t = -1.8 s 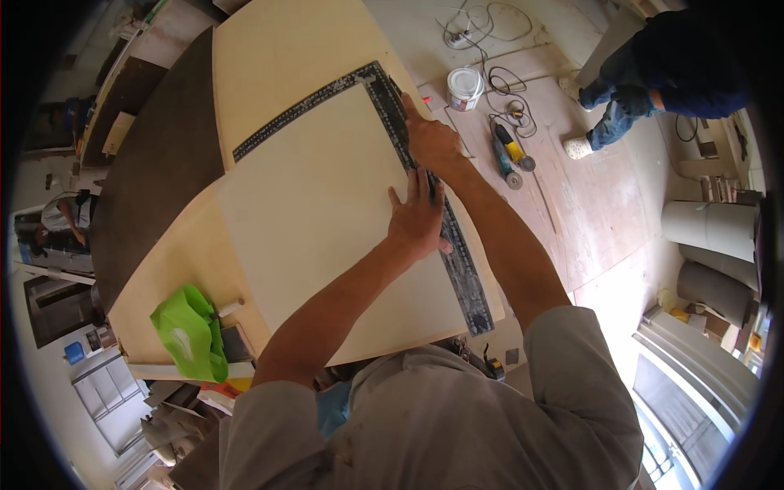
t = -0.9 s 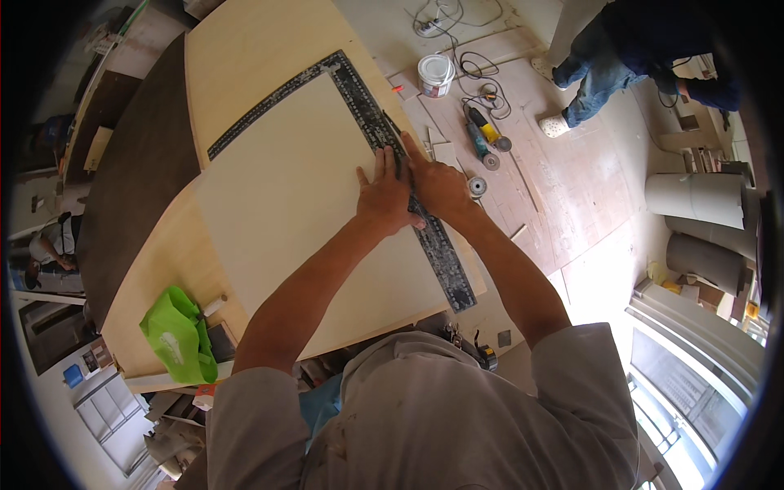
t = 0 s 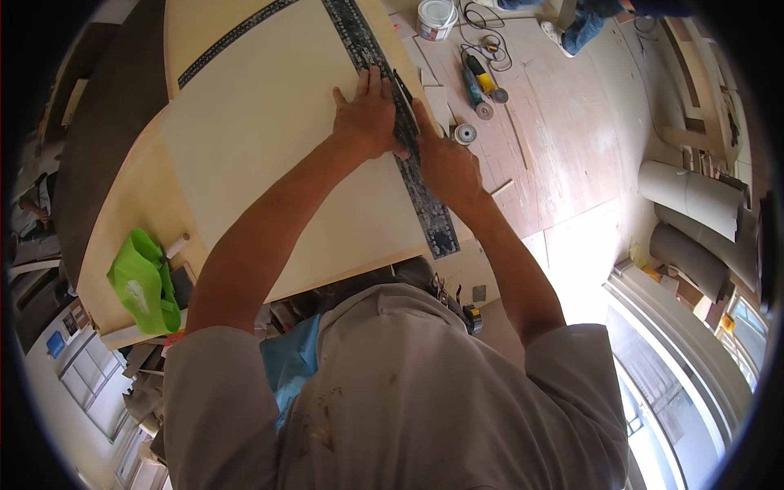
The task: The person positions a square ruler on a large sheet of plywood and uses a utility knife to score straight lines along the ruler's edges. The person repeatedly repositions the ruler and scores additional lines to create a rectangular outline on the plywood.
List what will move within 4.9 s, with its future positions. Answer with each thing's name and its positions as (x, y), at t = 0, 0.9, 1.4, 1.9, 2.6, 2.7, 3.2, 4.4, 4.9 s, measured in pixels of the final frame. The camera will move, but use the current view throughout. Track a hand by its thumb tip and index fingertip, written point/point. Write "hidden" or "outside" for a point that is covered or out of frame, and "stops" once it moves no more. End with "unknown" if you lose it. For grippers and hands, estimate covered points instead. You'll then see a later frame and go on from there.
metal scoring knife: (408, 100) (454, 221) (466, 256) (390, 47) (366, 14) (372, 28) (391, 64) (384, 52) (415, 115)
right hand: (418, 147)/(421, 102) (458, 268)/(461, 229) (469, 297)/(472, 263) (407, 89)/(414, 51) (376, 47)/(378, 14) (379, 61)/(381, 26) (397, 102)/(399, 63) (393, 88)/(395, 51) (425, 161)/(425, 118)

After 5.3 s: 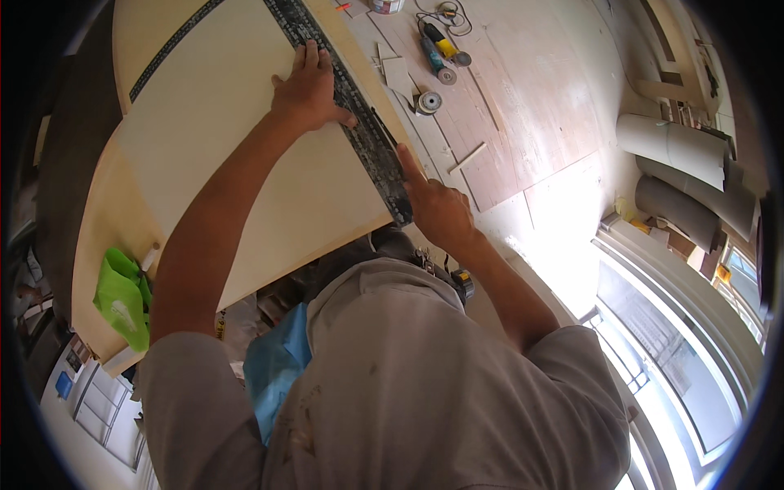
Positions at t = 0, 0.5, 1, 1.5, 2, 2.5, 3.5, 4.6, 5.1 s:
metal scoring knife: (393, 142) (434, 221) (454, 222) (344, 55) (339, 49) (342, 60) (426, 209) (379, 110) (319, 29)
right hand: (407, 190)/(403, 146) (443, 264)/(442, 226) (453, 253)/(463, 219) (355, 87)/(359, 44) (353, 76)/(350, 33) (358, 108)/(351, 52) (443, 256)/(435, 208) (375, 144)/(396, 105) (324, 64)/(333, 19)

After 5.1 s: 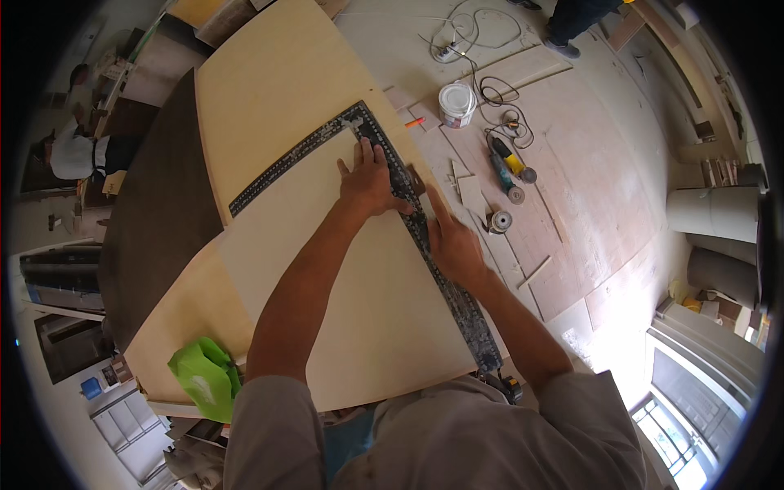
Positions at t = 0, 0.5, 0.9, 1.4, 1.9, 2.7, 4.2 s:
metal scoring knife: (423, 194) (386, 121) (386, 118) (385, 119) (391, 129) (439, 208) (435, 201)
right hand: (428, 229)/(435, 185) (396, 151)/(396, 114) (396, 149)/(396, 109) (393, 147)/(394, 112) (405, 162)/(399, 122) (459, 248)/(448, 205) (439, 230)/(444, 190)

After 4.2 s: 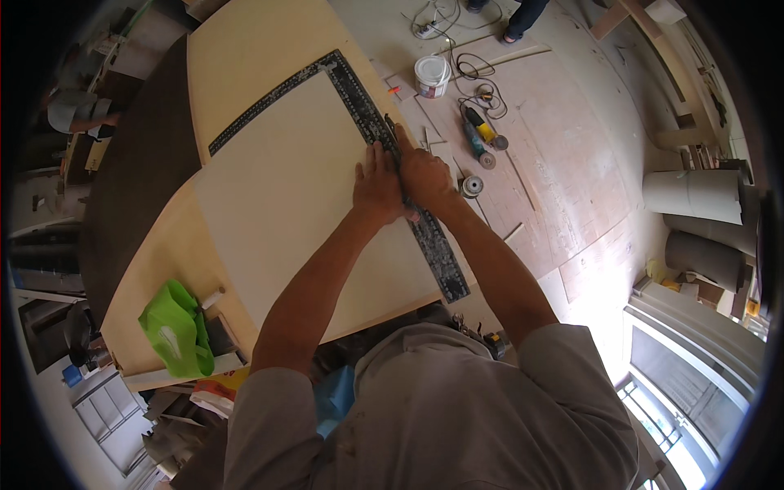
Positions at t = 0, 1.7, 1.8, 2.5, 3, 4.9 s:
metal scoring knife: (394, 135) (469, 284) (470, 286) (425, 184) (443, 228) (405, 159)
right hand: (399, 162)/(402, 124) (481, 318)/(474, 277) (482, 325)/(476, 284) (441, 227)/(435, 182) (459, 270)/(451, 226) (418, 206)/(413, 155)

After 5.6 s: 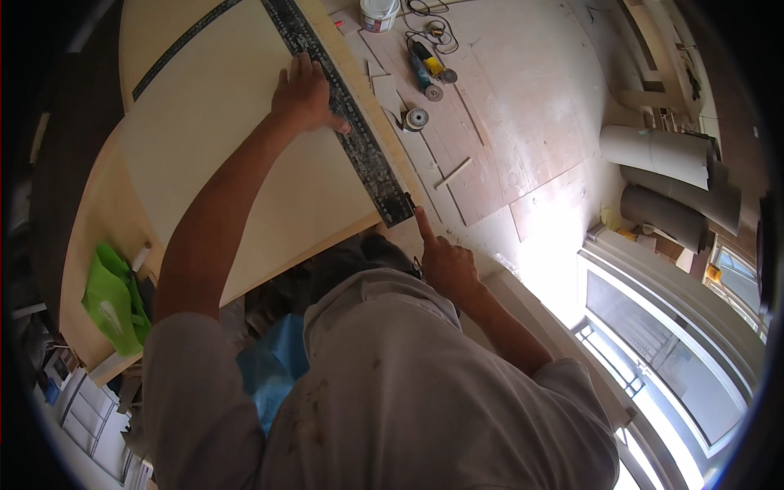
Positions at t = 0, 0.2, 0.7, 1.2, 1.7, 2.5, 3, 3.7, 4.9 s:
metal scoring knife: (414, 212) (423, 228) (430, 198) (376, 145) (326, 33) outside outside (300, 5) (356, 88)
left hand: (342, 129)/(312, 62) (345, 130)/(316, 64) (352, 141)/(319, 74) (330, 75)/(304, 29) (307, 61)/(281, 13) (311, 59)/(285, 12) (312, 58)/(285, 11) (310, 55)/(286, 7) (307, 52)/(281, 7)
right hand: (429, 255)/(425, 209) (427, 251)/(437, 204) (425, 224)/(442, 177) (372, 166)/(388, 132) (328, 68)/(342, 26) (289, 14)/outside (291, 13)/outside (309, 41)/outside (373, 133)/(362, 81)

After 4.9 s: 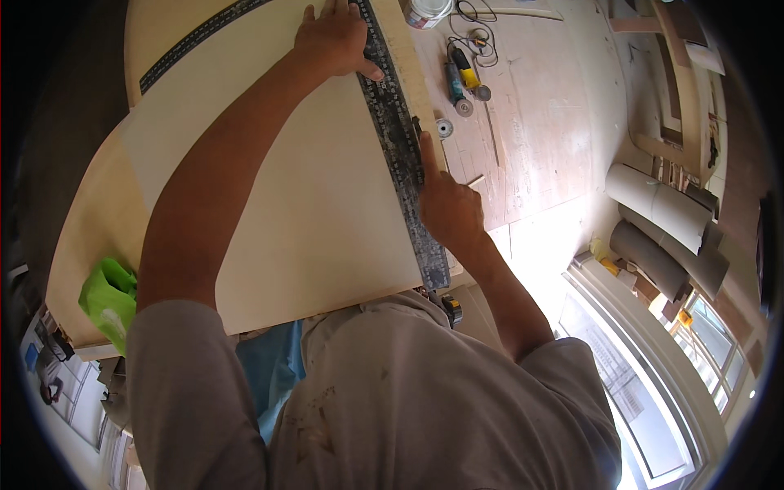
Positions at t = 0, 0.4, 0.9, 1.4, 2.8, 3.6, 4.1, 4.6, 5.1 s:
metal scoring knife: (420, 138) (450, 173) (429, 192) (421, 142) (437, 235) (445, 252) (457, 257) (450, 246) (397, 54)
left hand: (371, 77)/(345, 4) (368, 73)/(348, 3) (387, 134)/(374, 58) (402, 187)/(391, 110) (400, 181)/(389, 102) unknown
right hand: (428, 192)/(430, 135) (437, 205)/(459, 161) (419, 218)/(445, 180) (416, 187)/(435, 135) (441, 277)/(446, 234) (447, 283)/(455, 250) (447, 277)/(468, 249) (445, 264)/(459, 244) (397, 97)/(422, 47)

